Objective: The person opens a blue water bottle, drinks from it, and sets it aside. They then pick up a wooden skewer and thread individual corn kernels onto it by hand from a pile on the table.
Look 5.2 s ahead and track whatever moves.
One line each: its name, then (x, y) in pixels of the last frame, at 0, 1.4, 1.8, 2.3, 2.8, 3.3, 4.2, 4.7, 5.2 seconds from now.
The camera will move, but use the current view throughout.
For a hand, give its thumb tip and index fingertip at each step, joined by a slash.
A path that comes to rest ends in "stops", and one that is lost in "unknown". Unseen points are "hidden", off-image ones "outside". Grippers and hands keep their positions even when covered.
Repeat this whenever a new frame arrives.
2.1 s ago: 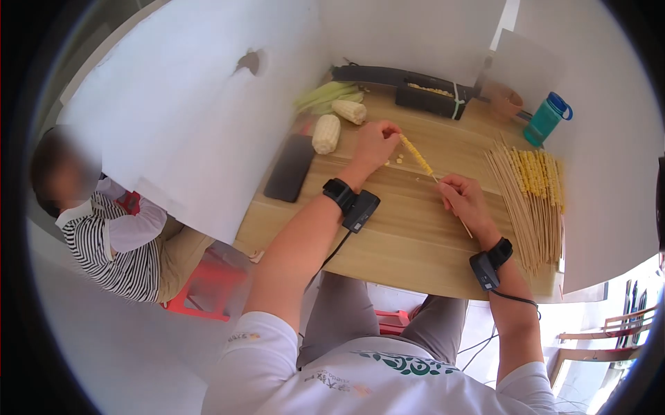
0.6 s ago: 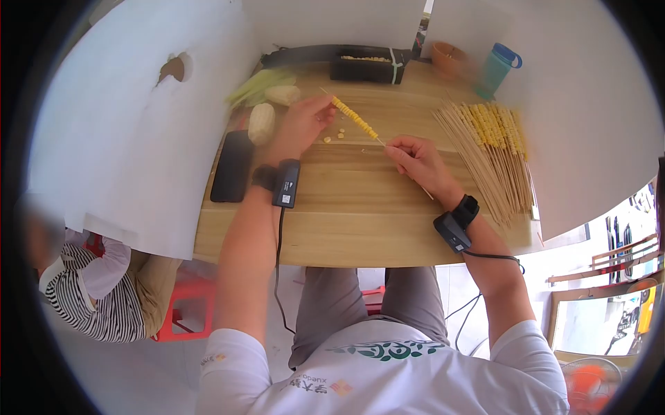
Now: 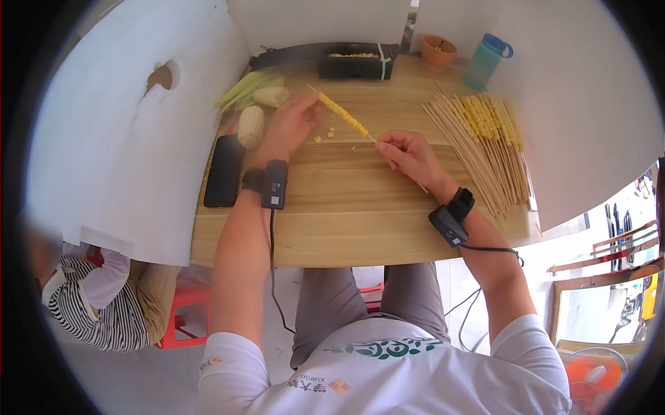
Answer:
yellow corn kernel: (330, 135) (330, 135) (330, 135) (321, 114) (306, 98) stops
left hand: (311, 93)/(321, 94) (330, 129)/(325, 126) (327, 122)/(323, 120) (320, 120)/(318, 117) (303, 102)/(303, 96) stops

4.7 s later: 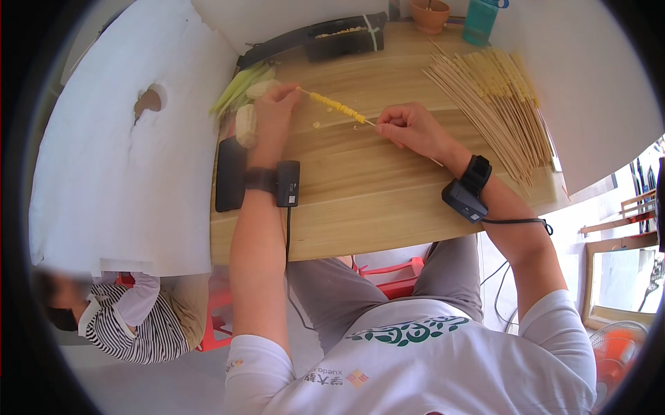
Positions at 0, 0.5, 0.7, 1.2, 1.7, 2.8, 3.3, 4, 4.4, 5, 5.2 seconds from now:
wooden skewer with corn kernels: (368, 122) (368, 122) (368, 122) (369, 121) (369, 119) (370, 116) (370, 115) (379, 112) (376, 115) stops
yellow corn kernel: (298, 88) (299, 89) (301, 89) (303, 87) (305, 88) (316, 87) (314, 86) hidden hidden hidden hidden
left hand: (296, 94)/(296, 87) (296, 94)/(296, 87) (297, 94)/(297, 87) (299, 93)/(298, 85) (301, 93)/(300, 85) (309, 93)/(311, 84) (307, 90)/(306, 78) (313, 112)/(310, 110) (313, 127)/(308, 124) (301, 92)/(301, 91) (299, 91)/(301, 89)

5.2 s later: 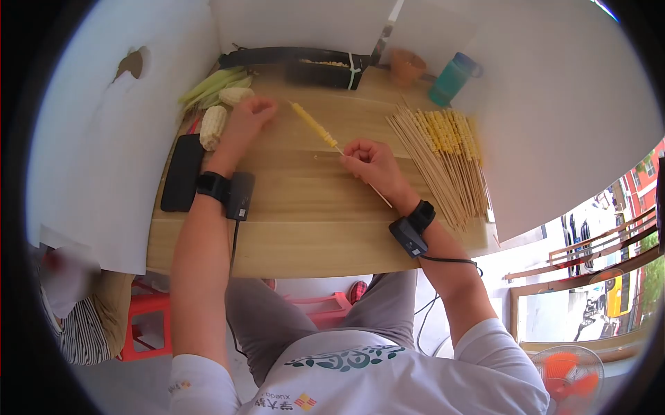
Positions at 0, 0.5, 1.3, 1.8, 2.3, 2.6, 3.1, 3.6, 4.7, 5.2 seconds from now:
wooden skewer with corn kernels: (339, 149) (341, 156) (338, 156) (353, 193) (377, 270) (372, 285) (363, 281) (359, 274) stops
yellow corn kernel: hidden (268, 105) (266, 118) (264, 127) (277, 203) (274, 206) (275, 206) (276, 197) stops
left hand: (275, 108)/(276, 107) (269, 107)/(272, 103) (272, 108)/(274, 105) (261, 136)/(264, 127) (278, 214)/(278, 201) (274, 218)/(274, 203) (275, 217)/(273, 200) (278, 207)/(275, 191) (275, 209)/(273, 196) (275, 209)/(271, 198)
right hand: (343, 160)/(346, 160) (349, 166)/(347, 164) (342, 166)/(337, 165) (360, 200)/(354, 201) (386, 280)/(380, 279) (380, 295)/(378, 293) (373, 292)/(374, 290) (369, 286)/(368, 283) stops

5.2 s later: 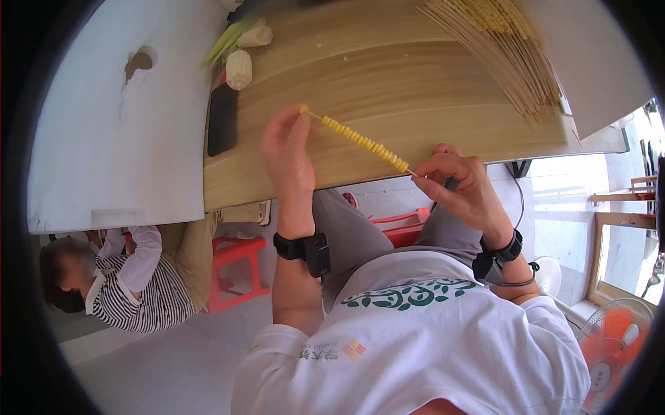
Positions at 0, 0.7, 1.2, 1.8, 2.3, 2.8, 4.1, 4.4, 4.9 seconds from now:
wooden skewer with corn kernels: (408, 170) (409, 171) (410, 171) (411, 172) (413, 172) (413, 171) (413, 67) (386, 9) (382, 33)
yellow corn kernel: (303, 109) (305, 109) (311, 111) (311, 112) (308, 112) (314, 112) (314, 21) hidden hidden
left hand: (303, 117)/(298, 106) (304, 117)/(299, 107) (312, 117)/(306, 109) (301, 115)/(304, 108) (299, 117)/(297, 110) (304, 119)/(303, 111) (273, 40)/(276, 35) (294, 18)/(295, 16) (310, 42)/(309, 40)
right hand: (421, 183)/(422, 182) (420, 184)/(422, 181) (422, 184)/(424, 182) (422, 187)/(422, 184) (426, 187)/(423, 185) (425, 184)/(422, 183) (428, 76)/(420, 85) (392, 9)/(388, 21) (386, 36)/(386, 45)

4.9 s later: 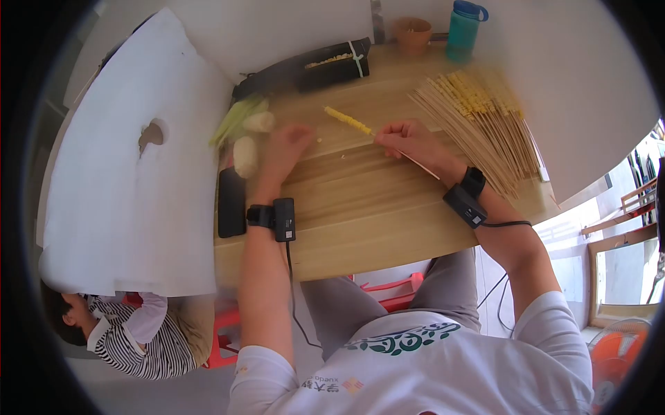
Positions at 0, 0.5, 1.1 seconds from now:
wooden skewer with corn kernels: (375, 135) (371, 140) (361, 149)
yellow corn kernel: (320, 140) (306, 132) (288, 121)
left hand: (310, 136)/(309, 133) (314, 140)/(311, 137) (278, 121)/(282, 120)
right hand: (379, 139)/(379, 146) (375, 145)/(377, 150) (367, 156)/(368, 157)

